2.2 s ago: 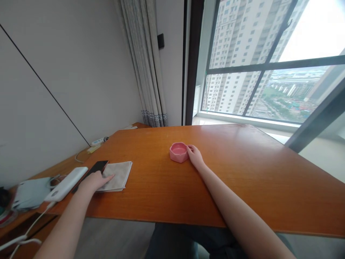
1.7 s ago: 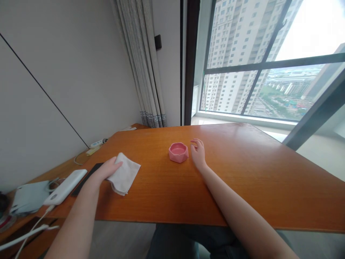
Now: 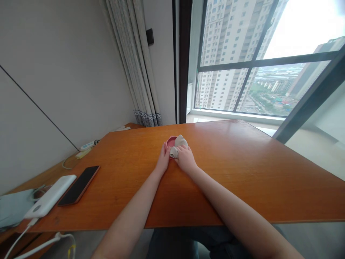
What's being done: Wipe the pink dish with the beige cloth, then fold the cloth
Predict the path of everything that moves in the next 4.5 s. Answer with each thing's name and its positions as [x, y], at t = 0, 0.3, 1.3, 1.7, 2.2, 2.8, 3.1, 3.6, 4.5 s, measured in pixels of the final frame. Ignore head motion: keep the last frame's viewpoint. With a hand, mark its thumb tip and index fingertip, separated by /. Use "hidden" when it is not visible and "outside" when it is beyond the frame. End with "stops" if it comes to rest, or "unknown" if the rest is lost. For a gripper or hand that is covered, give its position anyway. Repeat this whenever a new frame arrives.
pink dish: [172, 145] [169, 145] [164, 149] [166, 145] [164, 145] [166, 144] [167, 143] [167, 143] [170, 143]
beige cloth: [178, 147] [176, 148] [171, 152] [174, 149] [172, 152] [175, 149] [175, 150] [173, 152] [177, 150]
left hand: [169, 147]/[167, 142] [166, 148]/[161, 141] [161, 149]/[160, 140] [166, 148]/[157, 143] [163, 150]/[162, 146] [167, 148]/[162, 142] [168, 149]/[159, 138] [165, 149]/[162, 138] [171, 149]/[163, 143]
right hand: [172, 157]/[172, 153] [168, 158]/[168, 154] [168, 159]/[166, 160] [169, 156]/[167, 156] [168, 157]/[167, 159] [169, 159]/[168, 156] [170, 156]/[168, 155] [169, 156]/[167, 157] [173, 156]/[169, 154]

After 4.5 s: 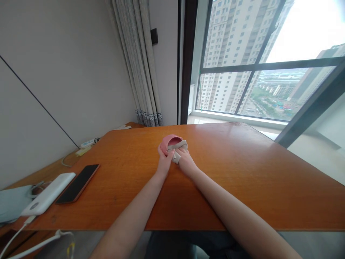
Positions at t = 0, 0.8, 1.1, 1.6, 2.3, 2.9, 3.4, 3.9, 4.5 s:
pink dish: [171, 144] [171, 145] [168, 146] [170, 143] [166, 145] [161, 149] [177, 154] [170, 152] [177, 159]
beige cloth: [177, 150] [178, 153] [174, 155] [176, 153] [173, 150] [172, 150] [184, 144] [179, 148] [182, 146]
left hand: [172, 149]/[164, 143] [172, 150]/[163, 141] [168, 151]/[165, 140] [170, 149]/[163, 137] [166, 145]/[162, 144] [162, 146]/[160, 145] [163, 143]/[174, 143] [166, 146]/[165, 144] [172, 147]/[177, 149]
right hand: [173, 157]/[169, 154] [171, 160]/[169, 154] [171, 159]/[166, 155] [170, 159]/[167, 152] [173, 158]/[168, 152] [169, 158]/[173, 142] [184, 146]/[181, 143] [176, 149]/[174, 144] [182, 148]/[179, 147]

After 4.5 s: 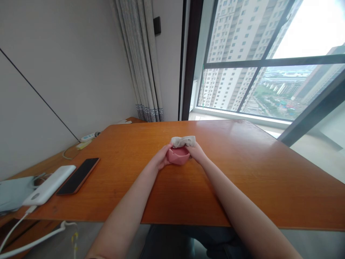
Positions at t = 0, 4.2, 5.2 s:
pink dish: [178, 155] [175, 142] [170, 144]
left hand: [173, 143]/[177, 145] [168, 140]/[170, 135] [171, 142]/[162, 139]
right hand: [183, 144]/[180, 143] [186, 140]/[183, 136] unknown

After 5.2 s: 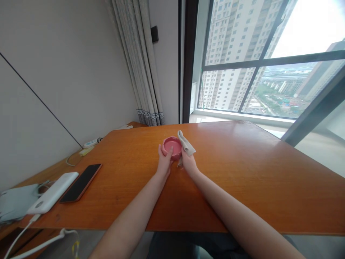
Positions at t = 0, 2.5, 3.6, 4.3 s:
pink dish: [172, 148] [180, 150] [184, 158] [181, 152]
beige cloth: hidden [193, 139] [184, 141] hidden
left hand: [172, 147]/[163, 143] [170, 144]/[176, 142] [176, 149]/[181, 149] [174, 146]/[176, 146]

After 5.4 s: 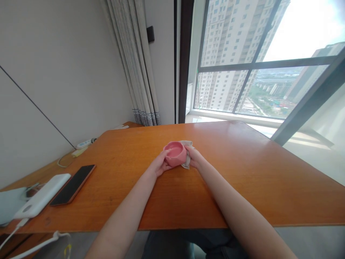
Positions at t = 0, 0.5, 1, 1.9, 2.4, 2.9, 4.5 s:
pink dish: [175, 154] [174, 152] [170, 149] [174, 155] [175, 154] [173, 151] [167, 148]
beige cloth: [187, 154] [187, 153] [182, 155] [186, 156] [186, 156] [182, 159] [172, 164]
left hand: [170, 148]/[172, 149] [164, 144]/[171, 148] [158, 143]/[166, 144] [167, 145]/[170, 147] [169, 147]/[171, 147] [164, 145]/[170, 146] [157, 144]/[159, 141]
right hand: [181, 145]/[180, 145] [180, 144]/[179, 144] [179, 144]/[176, 143] [180, 145]/[178, 145] [180, 145]/[178, 146] [180, 146]/[177, 146] [177, 148]/[172, 148]

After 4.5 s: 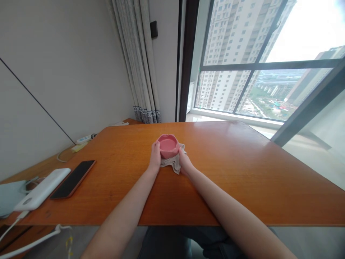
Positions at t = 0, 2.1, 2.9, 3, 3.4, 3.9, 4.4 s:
pink dish: [168, 146] [175, 145] [232, 141] stops
beige cloth: [174, 161] [179, 156] [179, 156] [179, 156] [178, 156] [173, 153] [165, 154]
left hand: [158, 141]/[160, 139] [163, 142]/[169, 143] [177, 160]/[177, 157] [178, 162]/[177, 157] [176, 160]/[174, 162] [161, 146]/[160, 147] [140, 146]/[133, 144]
right hand: [178, 146]/[174, 146] [183, 142]/[181, 139] [234, 140]/[243, 142] [235, 140]/[244, 142] [237, 141]/[239, 143] [244, 141]/[250, 137] [179, 159]/[177, 153]

